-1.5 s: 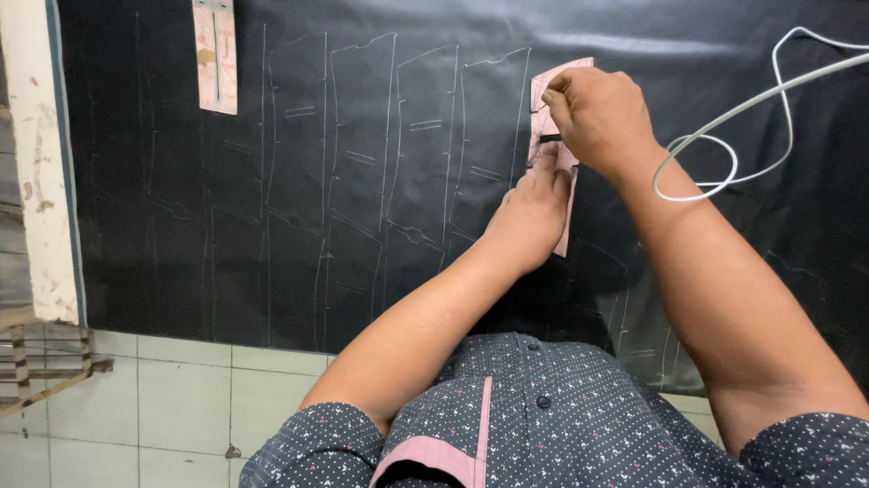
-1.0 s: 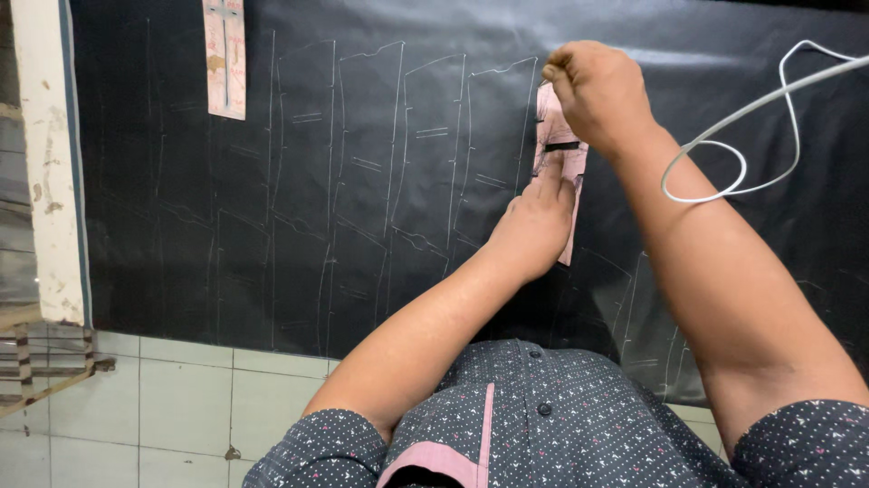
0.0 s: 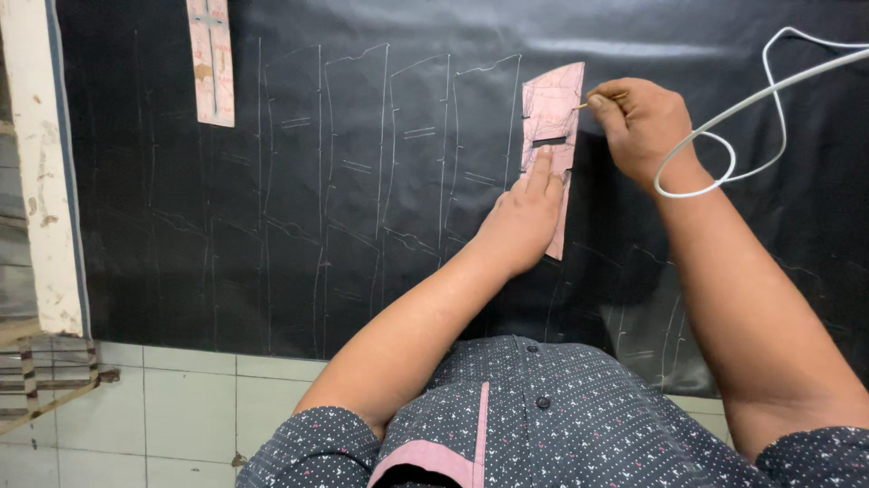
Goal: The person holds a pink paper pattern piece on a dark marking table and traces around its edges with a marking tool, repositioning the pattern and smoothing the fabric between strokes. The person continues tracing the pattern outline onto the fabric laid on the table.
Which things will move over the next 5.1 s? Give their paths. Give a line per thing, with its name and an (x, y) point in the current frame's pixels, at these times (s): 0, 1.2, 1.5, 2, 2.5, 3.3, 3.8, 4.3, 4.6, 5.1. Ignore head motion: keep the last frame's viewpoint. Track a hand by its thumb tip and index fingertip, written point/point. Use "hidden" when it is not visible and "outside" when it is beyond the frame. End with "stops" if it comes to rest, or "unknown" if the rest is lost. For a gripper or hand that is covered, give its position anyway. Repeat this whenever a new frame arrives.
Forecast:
thin gold marking tool: (592, 102) (577, 268) (563, 263) (544, 254) (524, 249) (560, 142) (552, 140) (587, 154) (650, 251) (655, 258)
left hand: (548, 209)/(553, 175) (526, 226)/(546, 187) (527, 200)/(550, 187) (514, 209)/(540, 187) (512, 210)/(534, 191) (534, 220)/(538, 182) (533, 219)/(536, 183) (527, 223)/(535, 184) (525, 232)/(533, 188) (531, 230)/(538, 188)
right hand: (592, 97)/(596, 95) (578, 277)/(578, 267) (561, 267)/(562, 256) (540, 259)/(543, 247) (530, 271)/(522, 253) (558, 142)/(557, 140) (554, 137)/(559, 135) (591, 157)/(590, 155) (640, 256)/(650, 240) (653, 263)/(661, 244)

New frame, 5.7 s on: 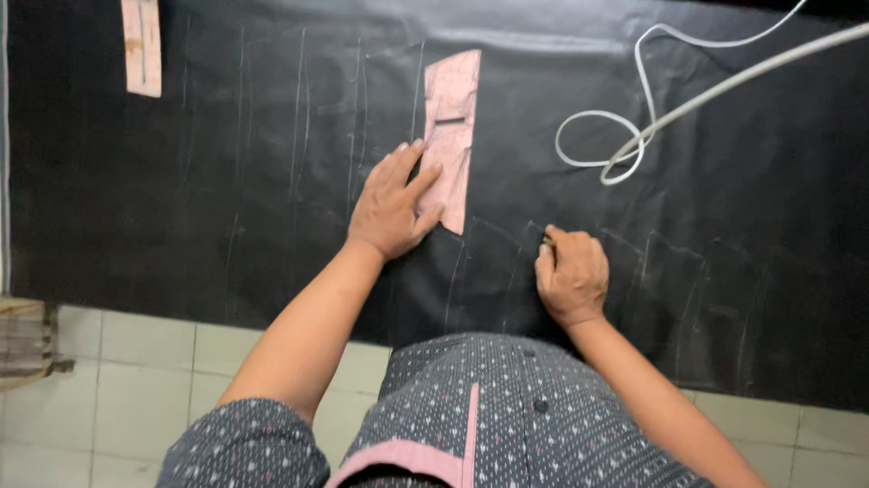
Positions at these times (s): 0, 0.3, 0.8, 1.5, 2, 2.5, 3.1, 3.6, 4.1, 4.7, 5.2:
pink paper pattern piece with slot: (449, 137) (445, 143) (487, 192) (508, 134) stops
thin gold marking tool: (547, 240) (549, 244) (555, 234) (536, 187) (546, 184) (547, 192) stops
left hand: (442, 208)/(436, 166) (472, 203)/(429, 151) (446, 175)/(455, 157) (474, 183)/(478, 130) (477, 186)/(484, 136) stops
right hand: (544, 249)/(547, 231) (545, 251)/(547, 237) (558, 232)/(546, 235) (516, 186)/(533, 178) (529, 185)/(530, 169) (527, 192)/(530, 169) stops

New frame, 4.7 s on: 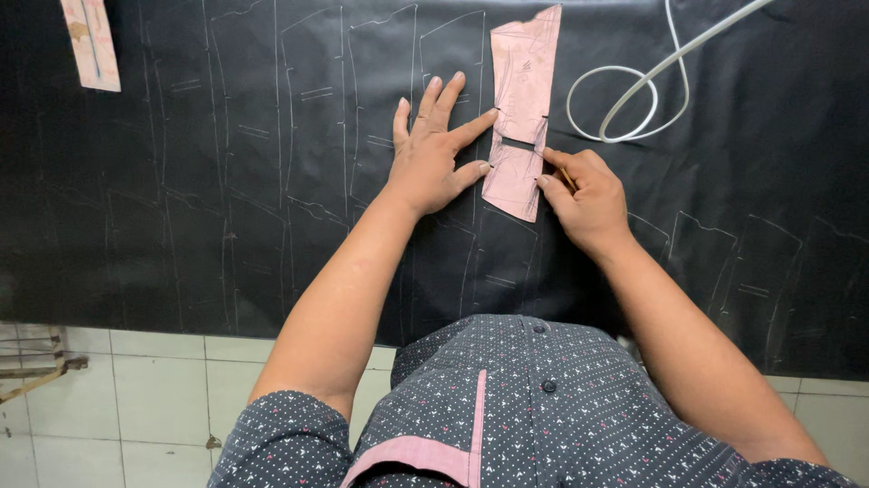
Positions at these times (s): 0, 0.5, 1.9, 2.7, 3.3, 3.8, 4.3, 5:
thin gold marking tool: (565, 178) (565, 179) hidden hidden (500, 90) (497, 44) (523, 22) outside
left hand: (486, 174)/(495, 115) (486, 172)/(495, 115) (546, 221)/(551, 199) (541, 219)/(542, 195) (531, 175)/(533, 157) (519, 157)/(522, 135) (520, 156)/(519, 136) (519, 156)/(524, 123)
right hand: (544, 180)/(546, 154) (543, 180)/(546, 153) (471, 173)/(475, 169) (490, 153)/(496, 148) (501, 90)/(507, 88) (489, 60)/(498, 61) (498, 8)/(503, 6) outside

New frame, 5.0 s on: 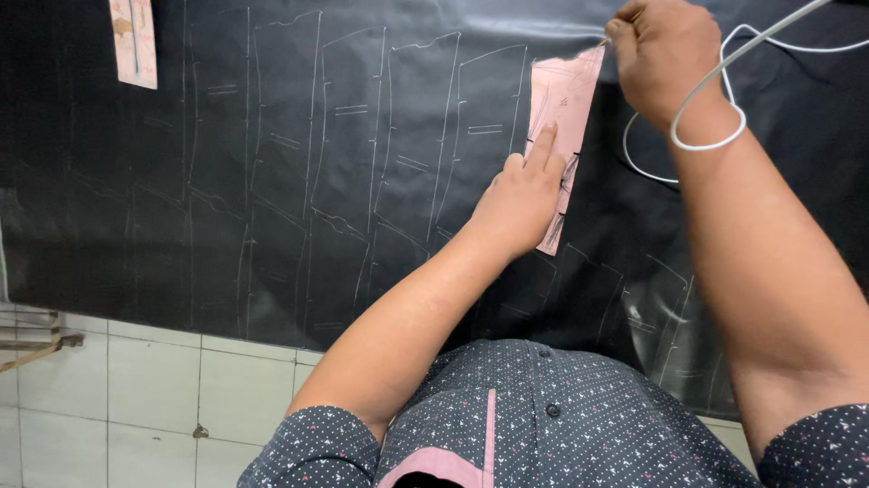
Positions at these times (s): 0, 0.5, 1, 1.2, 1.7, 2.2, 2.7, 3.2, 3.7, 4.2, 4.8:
thin gold marking tool: (604, 41) (604, 88) (583, 157) (572, 190) (603, 175) (585, 223) (576, 273) (523, 242) (564, 182) (561, 183) hidden
left hand: (545, 192)/(554, 161) (546, 194)/(565, 155) (539, 197)/(565, 156) (539, 194)/(567, 154) (530, 201)/(563, 156) (530, 206)/(551, 166) (522, 211)/(549, 169) (522, 209)/(554, 142) (523, 212)/(556, 130) stops
right hand: (620, 31)/(617, 31) (613, 86)/(617, 85) (586, 168)/(586, 157) (577, 209)/(576, 191) (598, 181)/(600, 170) (580, 228)/(579, 220) (571, 279)/(572, 269) (526, 253)/(525, 241) (560, 184)/(554, 179) (556, 187)/(551, 177) (635, 244)/(640, 165)

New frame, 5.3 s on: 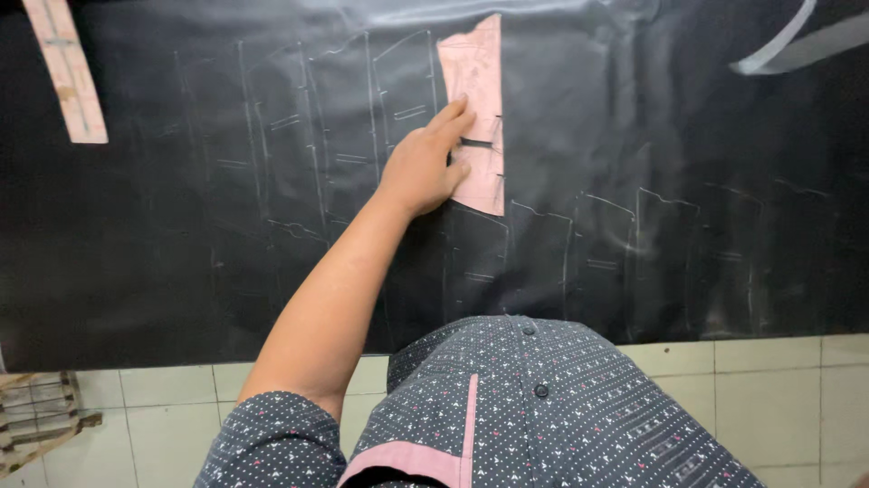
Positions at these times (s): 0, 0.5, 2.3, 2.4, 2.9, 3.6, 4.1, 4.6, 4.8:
pink paper pattern piece with slot: (475, 117) (475, 117) (475, 117) (475, 117) (470, 129) (574, 123) (547, 113) stops
thin gold marking tool: hidden (820, 332) hidden hidden (593, 221) (625, 154) (589, 144) (595, 147) (597, 147)
looped white cable: (787, 47) (799, 156) outside outside stops
left hand: (464, 169)/(470, 111) (470, 158)/(474, 118) (478, 159)/(480, 121) (478, 158)/(479, 121) (510, 181)/(444, 137) (535, 154)/(550, 103) (517, 170)/(521, 115) (515, 169)/(518, 114) unknown
right hand: (821, 224)/(841, 192) (848, 329)/(844, 336) outside (866, 223)/(843, 206) (583, 231)/(574, 213) (604, 168)/(592, 168) (574, 150)/(573, 136) (581, 156)/(569, 138) (581, 156)/(569, 138)

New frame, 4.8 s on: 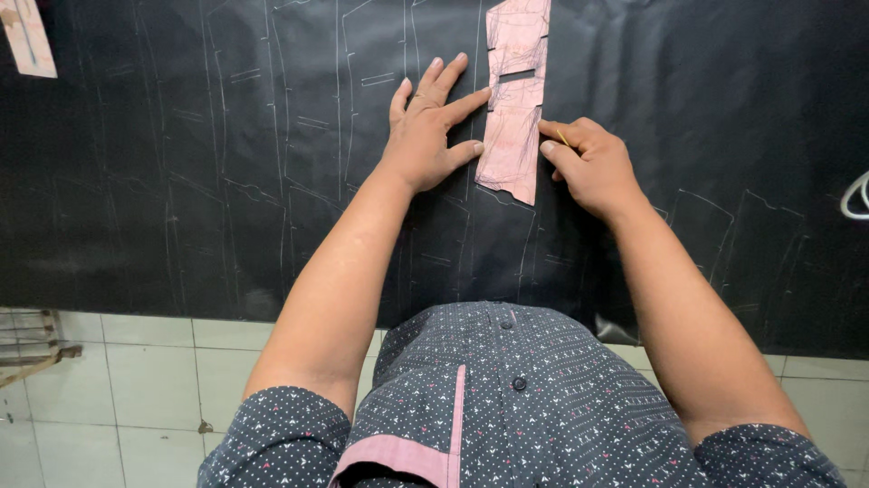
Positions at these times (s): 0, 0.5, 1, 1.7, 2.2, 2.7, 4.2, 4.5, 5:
thin gold marking tool: (565, 140) (563, 140) (561, 141) (563, 144) (548, 93) hidden outside outside (559, 22)
right hand: (548, 147)/(539, 126) (546, 148)/(539, 127) (546, 149)/(540, 126) (542, 157)/(542, 127) (529, 115)/(529, 112) (462, 153)/(467, 150) outside outside (570, 8)/(573, 10)

